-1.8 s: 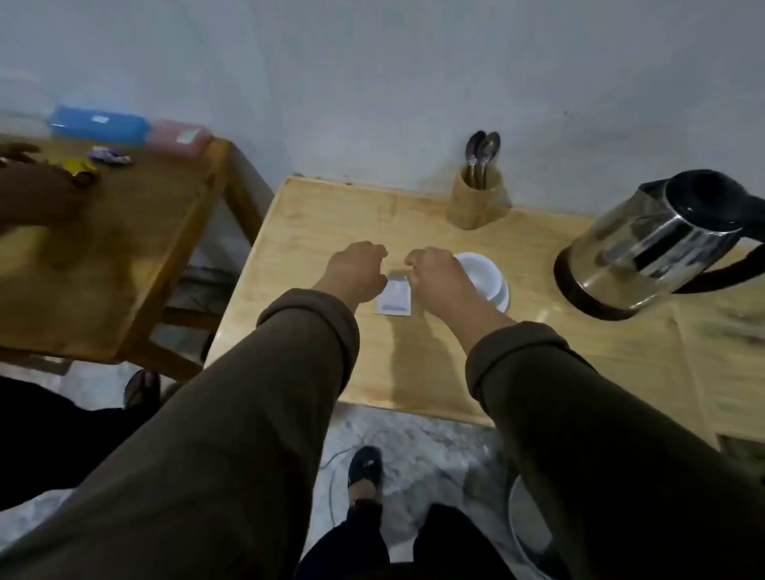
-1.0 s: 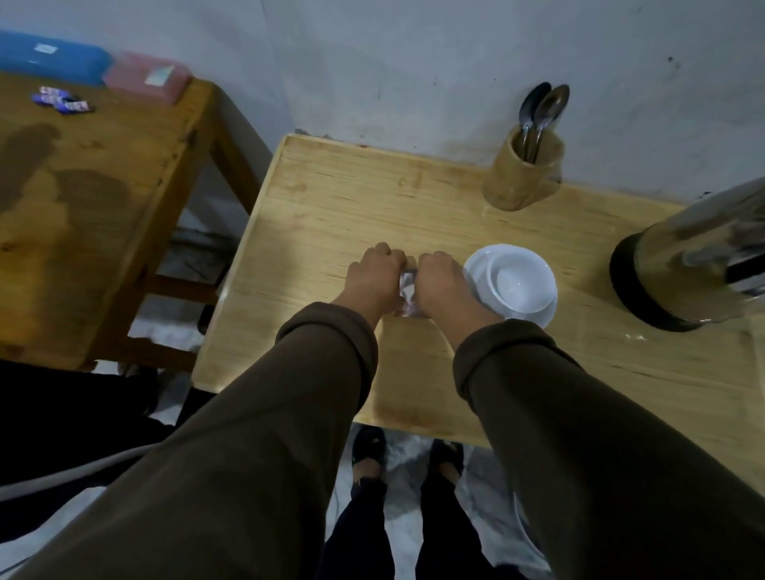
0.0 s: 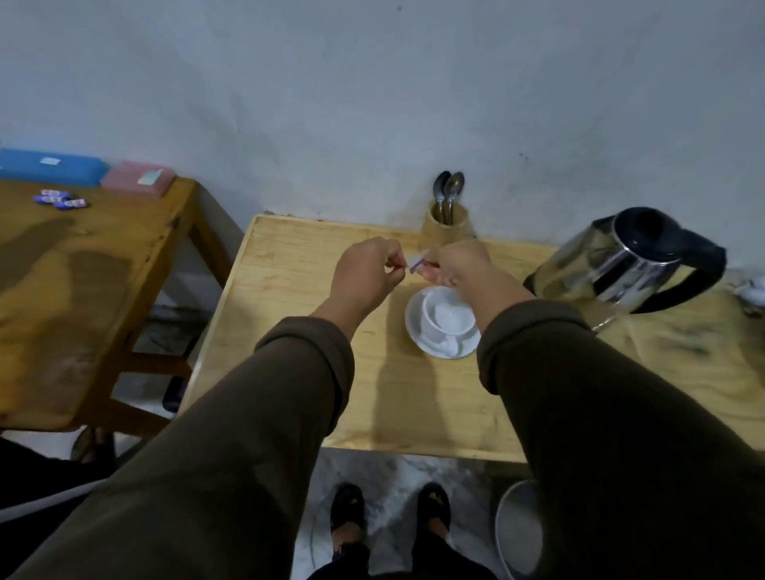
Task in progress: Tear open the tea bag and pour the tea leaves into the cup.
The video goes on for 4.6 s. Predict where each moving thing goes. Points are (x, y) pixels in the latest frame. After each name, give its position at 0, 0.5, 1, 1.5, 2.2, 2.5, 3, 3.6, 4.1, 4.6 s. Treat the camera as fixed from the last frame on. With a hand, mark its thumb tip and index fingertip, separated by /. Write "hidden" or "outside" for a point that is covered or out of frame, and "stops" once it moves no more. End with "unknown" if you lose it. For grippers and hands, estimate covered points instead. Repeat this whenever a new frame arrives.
silver foil tea packet: (415, 263) (478, 268) (494, 261) (500, 243) (487, 245) (486, 238) (491, 247) (494, 253) (489, 262) (469, 308)
left hand: (399, 268)/(401, 265) (460, 254)/(460, 237) (492, 230)/(487, 239) (489, 213)/(502, 225) (481, 214)/(494, 220) (474, 203)/(486, 219) (483, 216)/(495, 226) (481, 219)/(495, 229) (476, 233)/(488, 247) (453, 298)/(460, 302)
right hand: (420, 258)/(418, 261) (478, 256)/(485, 249) (500, 239)/(510, 235) (506, 210)/(503, 212) (502, 208)/(493, 209) (491, 205)/(487, 204) (499, 212)/(494, 214) (498, 220)/(497, 221) (494, 234)/(493, 233) (474, 283)/(473, 283)

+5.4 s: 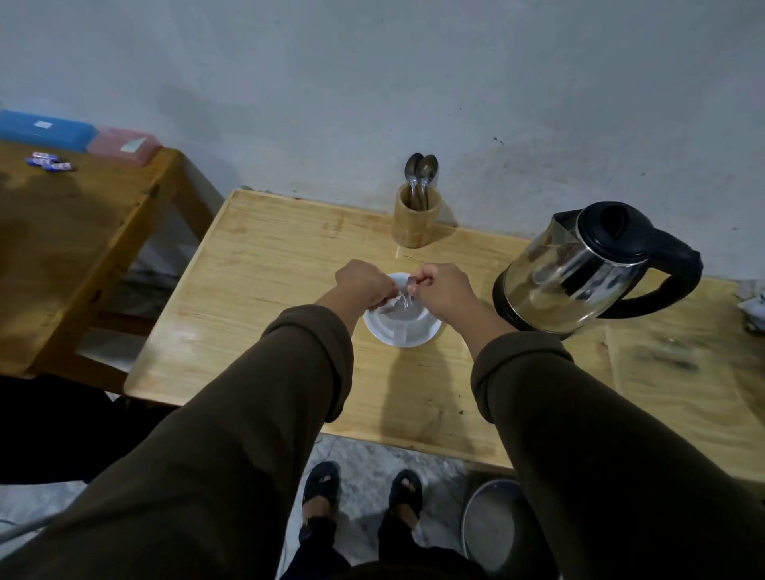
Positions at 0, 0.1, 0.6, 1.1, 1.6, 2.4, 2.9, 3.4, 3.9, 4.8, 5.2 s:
silver foil tea packet: (400, 301) (400, 300) (403, 297) (397, 297) (401, 291) (410, 288) (413, 286) (414, 290) (415, 290) (411, 256) (389, 272)
left hand: (392, 288)/(387, 292) (386, 291)/(385, 292) (394, 288)/(390, 292) (394, 286)/(398, 285) (383, 282)/(388, 289) (391, 273)/(400, 274) (400, 287)/(399, 291) (403, 285)/(411, 284) (412, 288)/(410, 283) (391, 255)/(401, 255) (369, 269)/(382, 257)
right hand: (417, 288)/(405, 289) (416, 290)/(408, 290) (417, 302)/(406, 288) (413, 296)/(407, 295) (422, 291)/(420, 292) (430, 291)/(430, 294) (429, 287)/(432, 291) (429, 291)/(423, 293) (430, 292)/(424, 292) (425, 271)/(434, 242) (391, 266)/(389, 273)

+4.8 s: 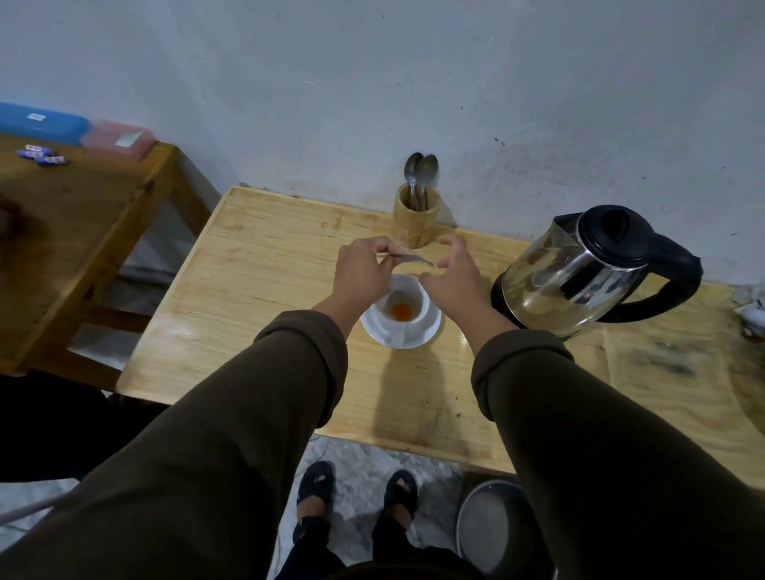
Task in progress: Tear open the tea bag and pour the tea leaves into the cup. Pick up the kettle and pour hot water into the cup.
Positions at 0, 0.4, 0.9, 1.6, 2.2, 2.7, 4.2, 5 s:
silver foil tea packet: (410, 257) (388, 273) (325, 287) (316, 329) (326, 332) (314, 330) stops
steel electric kettle with black handle: (583, 273) (583, 273) (583, 273) (583, 273) (583, 273) (583, 273) (564, 272) (527, 270)
left hand: (390, 255)/(400, 255) (367, 270)/(381, 258) (303, 290)/(299, 283) (295, 334)/(292, 328) (309, 313)/(316, 312) (393, 324)/(392, 338) (396, 334)/(385, 335) (394, 328)/(383, 340)
right hand: (424, 273)/(434, 243) (389, 267)/(388, 273) (327, 299)/(331, 300) (323, 341)/(320, 339) (342, 305)/(339, 307) (499, 263)/(501, 250) (670, 282)/(665, 262) (625, 241)/(614, 221)

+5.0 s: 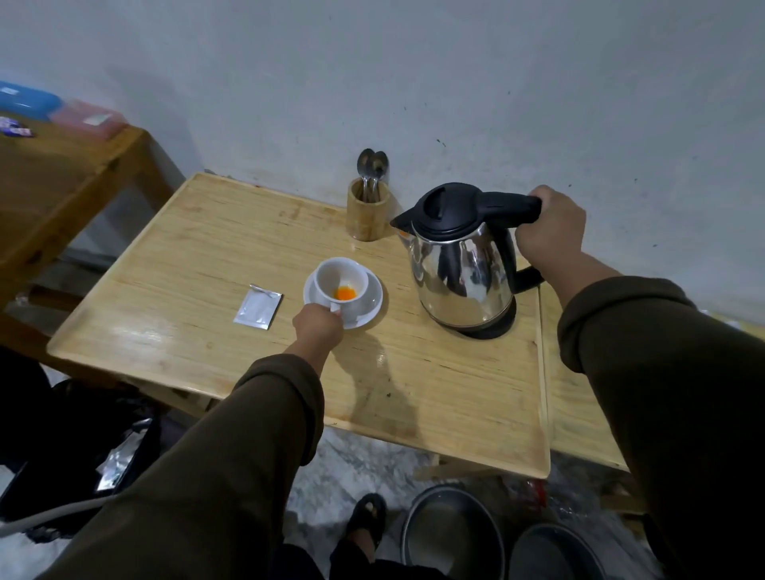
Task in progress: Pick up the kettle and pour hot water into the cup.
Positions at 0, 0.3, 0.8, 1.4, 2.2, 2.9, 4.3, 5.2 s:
steel electric kettle with black handle: (460, 259) (449, 261) stops
right hand: (533, 227)/(525, 210) (507, 219)/(502, 207) (492, 218)/(488, 210) (493, 213)/(481, 204) (485, 211)/(473, 192) (489, 209)/(476, 189) stops

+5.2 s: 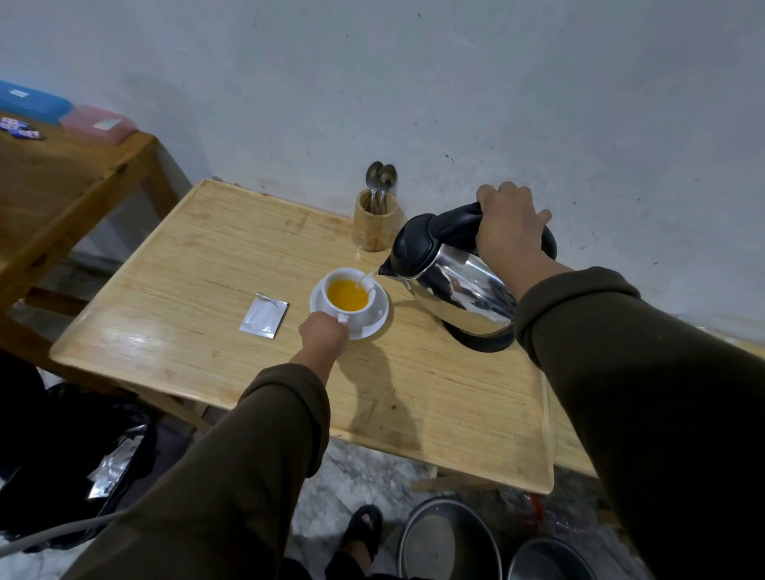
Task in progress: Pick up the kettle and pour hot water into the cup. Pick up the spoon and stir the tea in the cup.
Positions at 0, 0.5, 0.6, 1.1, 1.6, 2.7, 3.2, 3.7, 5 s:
steel electric kettle with black handle: (454, 276) (457, 276) (458, 275) (489, 268) (505, 277) (498, 279) (533, 275) stops
left hand: (340, 317)/(328, 328) (340, 318)/(327, 328) (340, 319)/(327, 328) (341, 316)/(332, 329) (348, 324)/(334, 326) (344, 318)/(334, 328) (337, 321)/(337, 336) (336, 271)/(334, 274) (328, 273)/(332, 294)
right hand: (499, 221)/(488, 201) (514, 227)/(508, 219) (520, 237)/(516, 225) (569, 271)/(574, 258) (586, 291)/(593, 279) (563, 305)/(593, 305) (450, 303)/(452, 304) (390, 255)/(385, 246) (379, 198)/(390, 204)

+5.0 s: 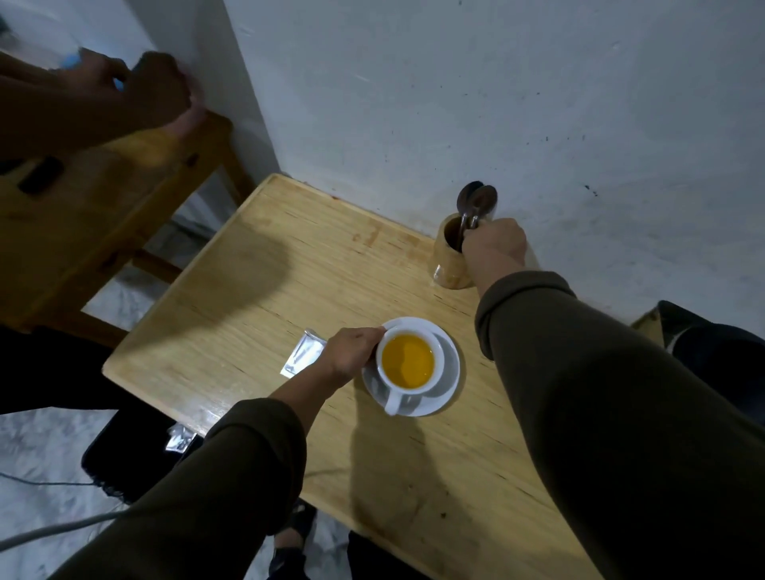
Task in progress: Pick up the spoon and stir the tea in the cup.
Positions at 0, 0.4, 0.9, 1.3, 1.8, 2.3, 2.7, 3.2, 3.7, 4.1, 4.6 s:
metal spoon: (465, 218) (466, 217) (465, 216) (475, 212) (506, 212) (454, 294) (435, 380) (428, 388) (426, 362) (410, 365) (423, 375)
left hand: (387, 329)/(389, 356) (386, 326)/(388, 354) (383, 324)/(390, 353) (383, 325)/(388, 354) (379, 331)/(390, 345) (366, 372)/(381, 361) (399, 423)/(389, 381) (396, 411)/(386, 378) (396, 410)/(381, 365) stops
right hand: (471, 227)/(484, 233) (467, 225)/(483, 232) (459, 221)/(477, 226) (475, 219)/(481, 223) (491, 214)/(494, 211) (471, 297)/(468, 296) (468, 388)/(465, 366) (449, 362)/(453, 358) (445, 329)/(438, 325) (427, 341)/(418, 337) (433, 340)/(430, 340)

